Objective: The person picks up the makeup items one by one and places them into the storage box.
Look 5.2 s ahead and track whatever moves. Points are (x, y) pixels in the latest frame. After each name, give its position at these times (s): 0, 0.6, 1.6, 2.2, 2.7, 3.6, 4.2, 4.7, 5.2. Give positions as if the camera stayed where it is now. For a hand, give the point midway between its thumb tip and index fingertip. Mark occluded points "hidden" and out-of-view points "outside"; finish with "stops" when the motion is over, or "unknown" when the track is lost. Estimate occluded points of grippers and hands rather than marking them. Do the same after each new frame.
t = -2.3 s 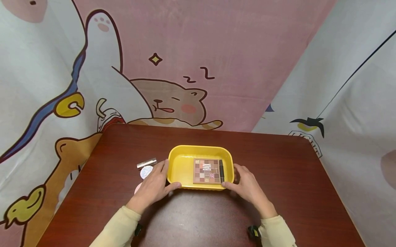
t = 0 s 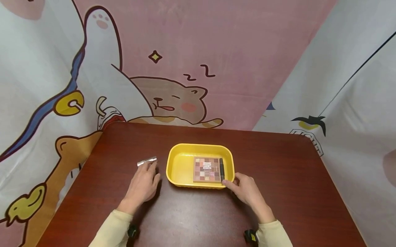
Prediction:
small round white patterned jar: (147, 171) (147, 171) (147, 171) (150, 169) (149, 171) (150, 170) (152, 166) (154, 161) (165, 158)
left hand: (162, 169) (156, 170) (155, 170) (155, 169) (155, 171) (155, 171) (157, 167) (161, 160) (172, 158)

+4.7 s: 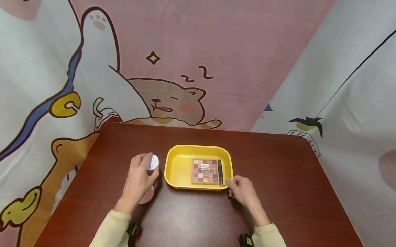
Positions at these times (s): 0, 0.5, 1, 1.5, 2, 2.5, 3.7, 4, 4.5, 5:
small round white patterned jar: (152, 163) (164, 160) (169, 161) (176, 162) (179, 162) (181, 162) (185, 162) stops
left hand: (159, 161) (171, 159) (177, 160) (183, 162) (186, 162) (187, 162) (191, 164) stops

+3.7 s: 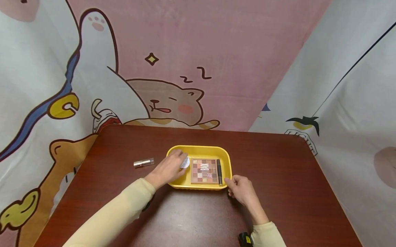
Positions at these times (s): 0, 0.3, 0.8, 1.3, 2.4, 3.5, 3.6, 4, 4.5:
left hand: (190, 164) (190, 165) (192, 166) (192, 166) (192, 163) (188, 159) (187, 160) (183, 158) (174, 156)

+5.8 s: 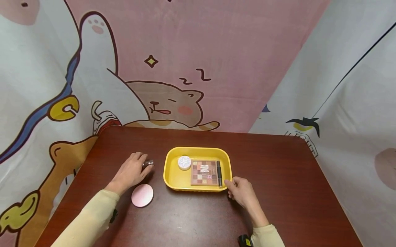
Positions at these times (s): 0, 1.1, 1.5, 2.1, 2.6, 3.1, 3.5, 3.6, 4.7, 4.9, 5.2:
silver lipstick tube: (144, 165) (143, 164) (144, 165) (144, 164) (147, 163) (152, 162) (155, 160) (156, 160) (161, 160) (162, 161) (165, 161)
left hand: (153, 162) (146, 167) (146, 167) (146, 167) (149, 165) (154, 164) (157, 163) (157, 163) (164, 162) (165, 162) (167, 162)

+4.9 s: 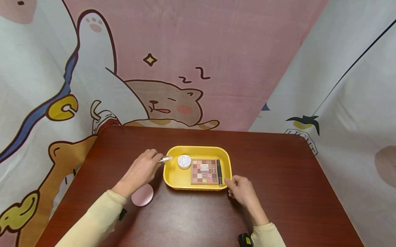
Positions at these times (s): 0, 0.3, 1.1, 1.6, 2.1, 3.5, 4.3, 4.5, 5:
silver lipstick tube: (162, 160) (165, 160) (172, 161) (176, 163) (178, 164) (180, 171) stops
left hand: (165, 161) (167, 162) (173, 163) (178, 165) (181, 167) (180, 172) (181, 170) (182, 170) (185, 169)

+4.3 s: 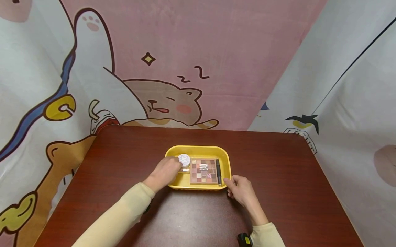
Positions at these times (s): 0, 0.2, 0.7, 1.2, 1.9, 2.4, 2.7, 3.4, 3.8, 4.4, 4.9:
left hand: (180, 170) (181, 169) (184, 169) (179, 165) (168, 166) (161, 169) (159, 174) (158, 187) (156, 192) (153, 196) (153, 196)

